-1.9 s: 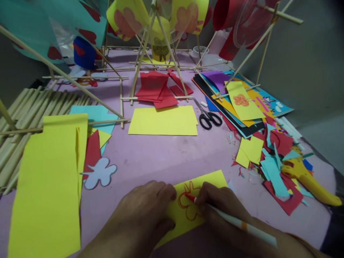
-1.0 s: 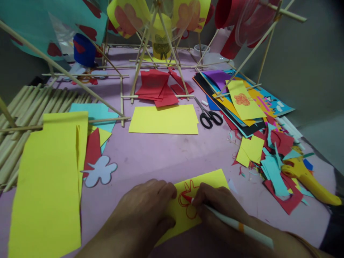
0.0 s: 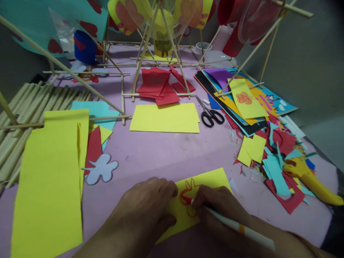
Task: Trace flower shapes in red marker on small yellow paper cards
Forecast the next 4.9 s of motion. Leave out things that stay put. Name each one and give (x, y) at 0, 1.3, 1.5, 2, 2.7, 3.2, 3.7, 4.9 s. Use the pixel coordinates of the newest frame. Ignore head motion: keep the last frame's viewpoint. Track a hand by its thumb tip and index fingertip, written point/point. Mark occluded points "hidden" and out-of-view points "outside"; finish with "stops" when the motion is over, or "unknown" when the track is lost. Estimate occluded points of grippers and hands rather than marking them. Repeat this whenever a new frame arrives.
white marker with red tip: (228, 222) (230, 222) (230, 222) (230, 222) (234, 216) (234, 213) (237, 212) (241, 210)
right hand: (204, 210)/(198, 217) (204, 209)/(199, 217) (204, 211)/(197, 217) (206, 213)/(202, 221) (208, 210)/(207, 216) (207, 210)/(207, 215) (210, 209)/(208, 212) (211, 202)/(209, 206)

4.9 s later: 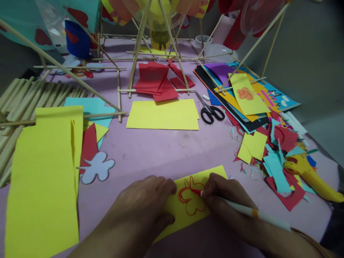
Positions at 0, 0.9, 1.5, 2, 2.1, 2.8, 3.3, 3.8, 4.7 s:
white marker with red tip: (240, 209) (232, 213) (231, 215) (232, 216) (233, 215) (237, 210) (238, 207) (240, 207) (238, 213)
left hand: (162, 212)/(172, 194) (163, 213)/(172, 196) (162, 212)/(171, 196) (161, 213)/(171, 196) (161, 213)/(171, 196) (163, 213)/(172, 195) (161, 213)/(172, 195) (163, 214)/(171, 196) (166, 214)/(176, 203)
right hand: (210, 201)/(208, 205) (204, 203)/(202, 206) (202, 205)/(201, 212) (204, 207)/(203, 215) (205, 207)/(205, 214) (210, 207)/(206, 209) (212, 204)/(209, 207) stops

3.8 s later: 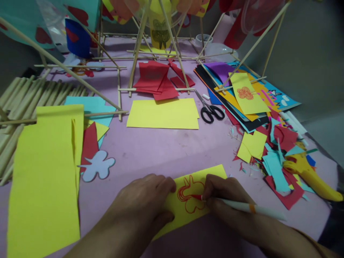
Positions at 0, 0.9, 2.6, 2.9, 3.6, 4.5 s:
white marker with red tip: (239, 206) (237, 211) (237, 209) (238, 209) (243, 208) (246, 208)
left hand: (162, 212)/(171, 194) (165, 212)/(175, 201) (166, 208)/(175, 201) unknown
right hand: (210, 204)/(210, 207) (211, 201)/(211, 206) (210, 196)/(210, 200) (211, 195)/(210, 198) (214, 195)/(214, 199) (218, 195)/(216, 198)

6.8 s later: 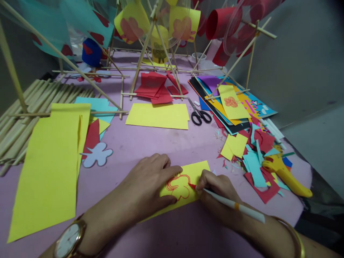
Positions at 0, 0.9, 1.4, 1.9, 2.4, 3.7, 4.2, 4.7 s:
white marker with red tip: (226, 202) (222, 204) (219, 205) (225, 200) (231, 205) (226, 205) (226, 206) (233, 199)

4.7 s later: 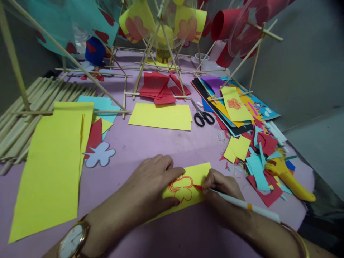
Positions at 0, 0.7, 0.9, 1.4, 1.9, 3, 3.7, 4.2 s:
white marker with red tip: (237, 202) (221, 208) (218, 207) (218, 207) (220, 206) (228, 206) (230, 208) (228, 210)
right hand: (207, 193)/(210, 197) (196, 190)/(194, 195) (195, 189)/(192, 194) (195, 190)/(192, 194) (198, 188)/(195, 194) (204, 189)/(203, 194) (205, 193)/(206, 199) (203, 194)/(202, 200)

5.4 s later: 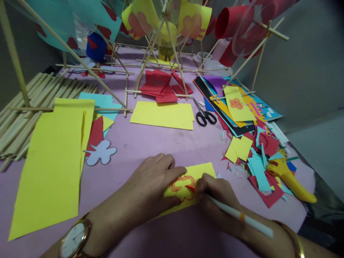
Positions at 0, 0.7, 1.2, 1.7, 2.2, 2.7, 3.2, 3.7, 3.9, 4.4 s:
white marker with red tip: (230, 211) (220, 209) (219, 209) (216, 209) (213, 209) (214, 210) (216, 201) (212, 185) (213, 185) (217, 185)
left hand: (176, 197)/(186, 176) (176, 198)/(184, 178) (175, 197)/(183, 180) (177, 196)/(183, 181) (179, 195)/(183, 180) (180, 194)/(183, 180) (176, 194)/(181, 182) (175, 195)/(182, 180) stops
right hand: (200, 194)/(201, 199) (194, 191)/(194, 198) (195, 190)/(193, 196) (191, 191)/(191, 197) (188, 192)/(187, 198) (190, 196)/(188, 204) (192, 194)/(191, 199) (189, 187)/(191, 189) (192, 187)/(192, 189) (195, 188)/(195, 190)

